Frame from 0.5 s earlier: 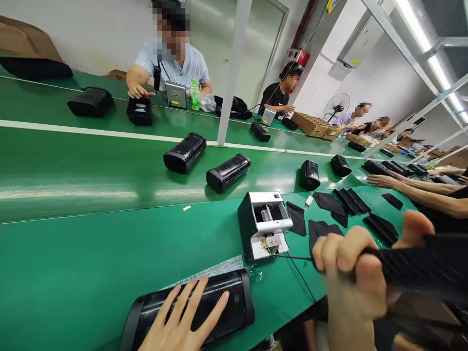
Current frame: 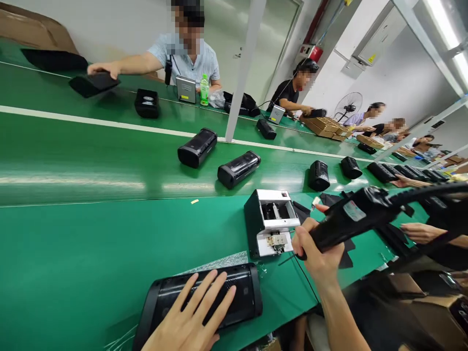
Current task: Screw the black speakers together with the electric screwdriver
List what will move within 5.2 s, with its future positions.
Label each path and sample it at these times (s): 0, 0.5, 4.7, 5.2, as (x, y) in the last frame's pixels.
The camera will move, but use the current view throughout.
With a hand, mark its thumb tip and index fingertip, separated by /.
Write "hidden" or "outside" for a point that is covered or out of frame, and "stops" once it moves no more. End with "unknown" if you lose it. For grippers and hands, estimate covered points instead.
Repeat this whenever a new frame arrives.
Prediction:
black electric screwdriver: (345, 220) hidden hidden outside

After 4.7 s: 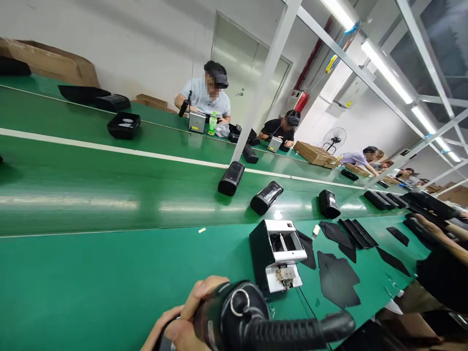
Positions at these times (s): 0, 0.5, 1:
black electric screwdriver: hidden (462, 303) (343, 254)

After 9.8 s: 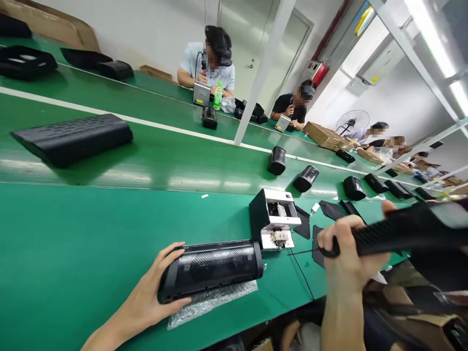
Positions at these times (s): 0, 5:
black oblong speaker: (212, 269) (208, 285)
black electric screwdriver: (402, 232) (398, 252)
left hand: (185, 285)/(183, 250) (179, 308)/(192, 285)
right hand: (340, 221)/(358, 223) (357, 237)/(379, 219)

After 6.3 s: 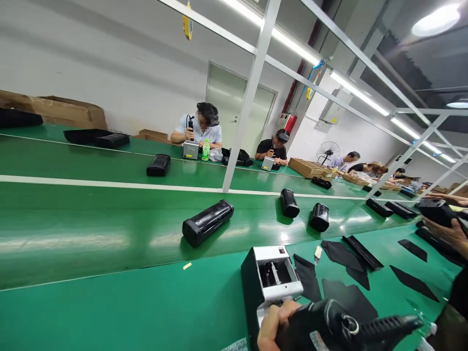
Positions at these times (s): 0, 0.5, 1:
black electric screwdriver: hidden outside (343, 288)

